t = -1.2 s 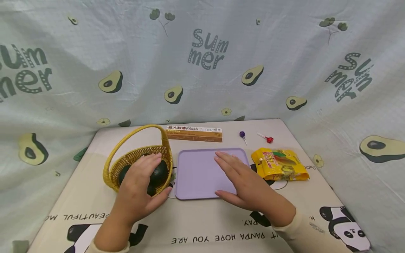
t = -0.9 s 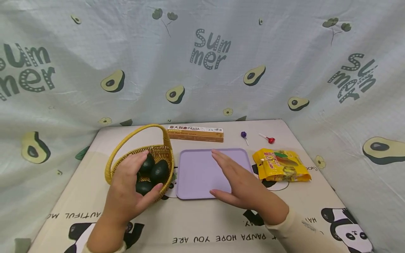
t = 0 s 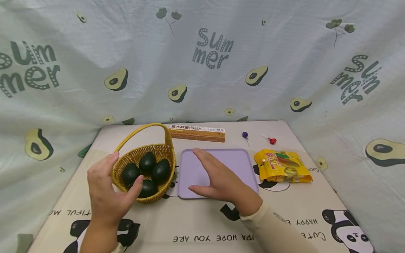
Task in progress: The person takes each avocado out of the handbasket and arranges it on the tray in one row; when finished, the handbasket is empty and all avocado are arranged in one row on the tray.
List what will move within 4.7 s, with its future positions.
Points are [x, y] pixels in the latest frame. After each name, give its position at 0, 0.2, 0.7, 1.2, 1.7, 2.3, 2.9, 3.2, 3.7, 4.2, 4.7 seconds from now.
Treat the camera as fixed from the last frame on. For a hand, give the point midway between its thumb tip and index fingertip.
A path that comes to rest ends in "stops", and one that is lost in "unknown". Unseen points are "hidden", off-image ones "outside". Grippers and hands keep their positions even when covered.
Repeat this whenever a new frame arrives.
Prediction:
left hand: [126, 165] [122, 163] [113, 163] [111, 165] [110, 167] [111, 172] stops
right hand: [189, 169] [183, 169] [172, 167] [164, 164] [161, 164] [156, 161] [153, 158] [150, 162] [151, 166] [151, 169] [150, 170]

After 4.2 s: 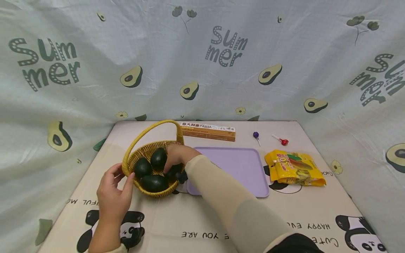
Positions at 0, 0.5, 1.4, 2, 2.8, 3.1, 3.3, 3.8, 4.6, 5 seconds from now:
dark green avocado: [173, 171] [174, 172] [166, 158] [167, 155] [188, 149] [196, 153] [197, 157] [198, 161] [197, 165] [199, 165]
right hand: [162, 165] [161, 166] [154, 157] [157, 154] [180, 148] [187, 153] [189, 156] [191, 159] [190, 164] [190, 164]

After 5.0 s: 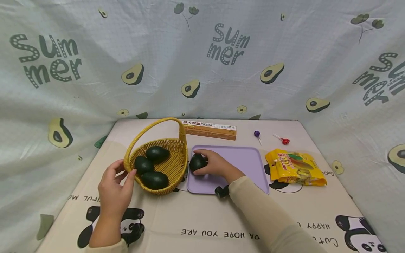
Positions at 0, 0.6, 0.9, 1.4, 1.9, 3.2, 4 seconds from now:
right hand: [191, 162] [189, 163] [191, 160] [191, 156] [185, 149] [160, 145] [157, 147]

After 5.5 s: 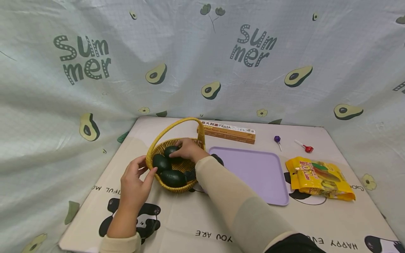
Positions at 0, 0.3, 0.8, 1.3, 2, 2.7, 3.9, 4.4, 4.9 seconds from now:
dark green avocado: [172, 153] [174, 153] [177, 150] [184, 152] [197, 151] [208, 148] [232, 147] [235, 155] [234, 162]
right hand: [170, 151] [169, 151] [170, 150] [175, 150] [189, 149] [199, 146] [220, 145] [226, 151] [226, 156]

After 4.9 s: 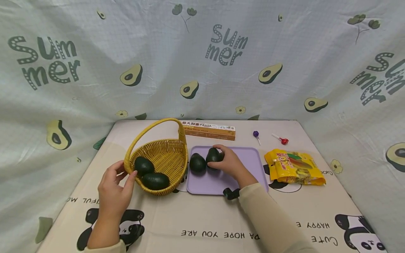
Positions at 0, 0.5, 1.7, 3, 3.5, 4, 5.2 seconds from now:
right hand: [208, 155] [206, 159] [211, 156] [200, 145] [187, 145] [172, 146] [150, 169]

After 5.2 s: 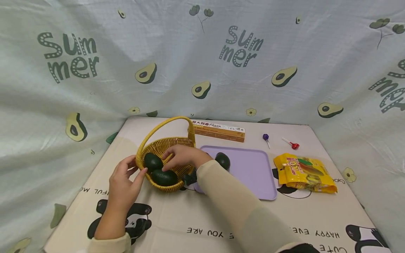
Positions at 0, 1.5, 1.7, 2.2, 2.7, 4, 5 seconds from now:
dark green avocado: [164, 178] [166, 167] [165, 164] [170, 155] [179, 151] [220, 146] [236, 153]
right hand: [160, 165] [157, 162] [156, 158] [159, 151] [170, 148] [209, 146] [230, 148]

